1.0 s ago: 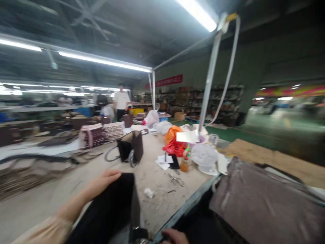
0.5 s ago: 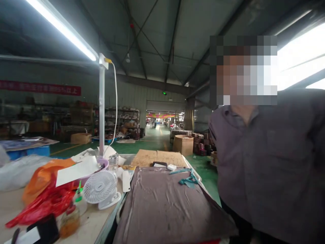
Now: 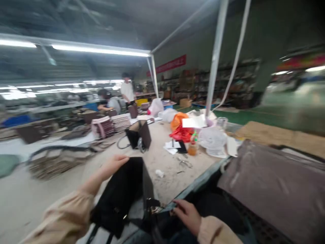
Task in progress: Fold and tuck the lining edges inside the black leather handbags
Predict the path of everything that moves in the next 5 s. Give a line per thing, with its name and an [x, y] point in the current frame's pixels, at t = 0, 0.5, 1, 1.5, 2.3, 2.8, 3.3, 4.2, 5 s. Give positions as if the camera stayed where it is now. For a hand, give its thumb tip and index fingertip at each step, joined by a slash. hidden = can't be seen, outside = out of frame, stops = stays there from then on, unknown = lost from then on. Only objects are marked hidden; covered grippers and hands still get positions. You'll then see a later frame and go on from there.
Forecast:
black leather handbag: [126, 195] [126, 199] [141, 192] [141, 190] [138, 183] [142, 183] [140, 185] [140, 184] [140, 169]
left hand: [136, 156]/[133, 163] [129, 161]/[130, 164] [128, 165]/[124, 171] [126, 162]/[131, 162] [124, 161]/[132, 160] [124, 160]/[133, 159] [125, 160]/[133, 159] [125, 160]/[133, 159] [148, 138]/[160, 139]
right hand: [176, 205]/[174, 202] outside/[159, 202] [177, 200]/[166, 183] [176, 180]/[172, 171] [125, 161]/[125, 161] [129, 161]/[125, 160] [128, 159]/[126, 161] [129, 158]/[126, 160] [131, 157]/[127, 158]

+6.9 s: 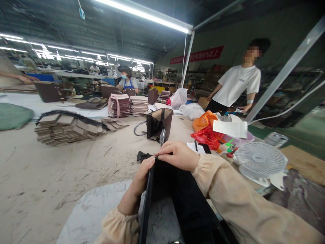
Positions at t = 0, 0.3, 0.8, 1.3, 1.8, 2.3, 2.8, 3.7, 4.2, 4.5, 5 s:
right hand: [159, 157]/[155, 157] [162, 157]/[154, 157] [159, 158]/[155, 158] [160, 162]/[154, 158] [157, 158]/[155, 159] [159, 162]/[154, 158] [159, 158]/[161, 160] [160, 157]/[159, 158] [165, 156]/[159, 157] [162, 156]/[160, 156] [190, 155]/[185, 145]

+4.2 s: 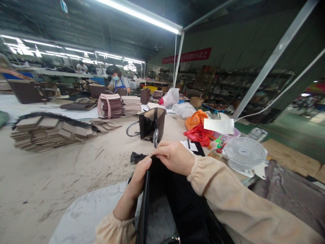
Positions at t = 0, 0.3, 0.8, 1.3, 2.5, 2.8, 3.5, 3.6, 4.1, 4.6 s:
black leather handbag: [170, 201] [170, 201] [165, 194] [168, 205] [153, 205] [149, 202] [152, 204] [151, 203] [145, 205] [146, 204]
left hand: [153, 157]/[162, 152] [153, 157]/[162, 152] [149, 157]/[156, 151] [167, 153]/[166, 151] [150, 156]/[145, 161] [149, 157]/[142, 160] [151, 163]/[145, 156] [150, 160]/[144, 157] [146, 156]/[139, 159] [145, 154]/[140, 159]
right hand: [158, 154]/[152, 155] [155, 154]/[154, 154] [183, 152]/[178, 142] [193, 177]/[184, 175] [187, 202]/[182, 202] [188, 203]/[182, 202] [188, 208]/[184, 208] [189, 208]/[185, 208] [189, 210]/[183, 209] [190, 211]/[180, 201]

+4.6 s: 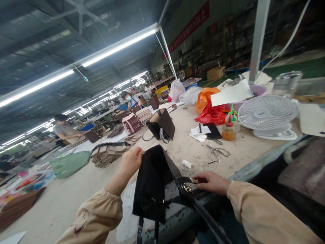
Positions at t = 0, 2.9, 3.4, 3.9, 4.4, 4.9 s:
black leather handbag: [157, 184] hidden hidden [165, 189] [162, 184] [158, 181]

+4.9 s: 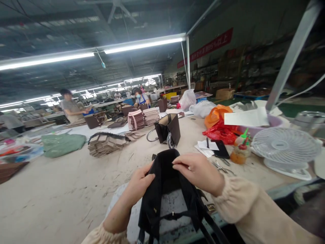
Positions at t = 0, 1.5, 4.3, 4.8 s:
right hand: [177, 165]/[173, 165] [161, 160]/[160, 163] unknown

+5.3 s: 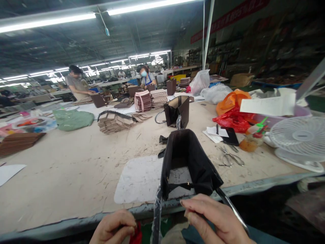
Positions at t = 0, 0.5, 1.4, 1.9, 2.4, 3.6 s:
black leather handbag: [187, 164] [187, 164] [187, 164] [187, 164] [187, 164] [190, 155]
right hand: [194, 218]/[185, 205] [180, 191]/[170, 177] outside/[158, 241] outside [252, 213]/[255, 224] [182, 179]/[166, 164]

